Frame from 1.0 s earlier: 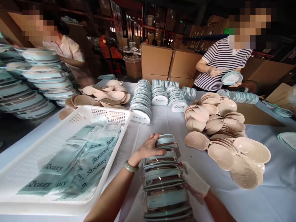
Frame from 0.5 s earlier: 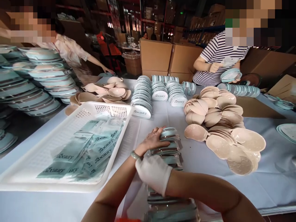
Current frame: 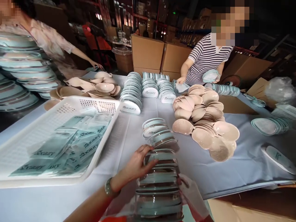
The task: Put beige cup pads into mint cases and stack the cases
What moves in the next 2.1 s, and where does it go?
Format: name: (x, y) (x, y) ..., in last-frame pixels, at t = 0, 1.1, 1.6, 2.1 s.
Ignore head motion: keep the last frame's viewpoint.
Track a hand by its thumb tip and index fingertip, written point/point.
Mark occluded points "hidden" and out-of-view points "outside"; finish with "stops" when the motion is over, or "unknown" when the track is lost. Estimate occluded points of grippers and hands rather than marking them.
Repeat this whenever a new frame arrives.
stack of mint cases in clear plastic: (158, 184) (157, 186) (155, 194) (158, 185)
left hand: (154, 158)/(154, 150) (155, 169)/(154, 152) (153, 177)/(153, 159) (153, 187)/(153, 147)

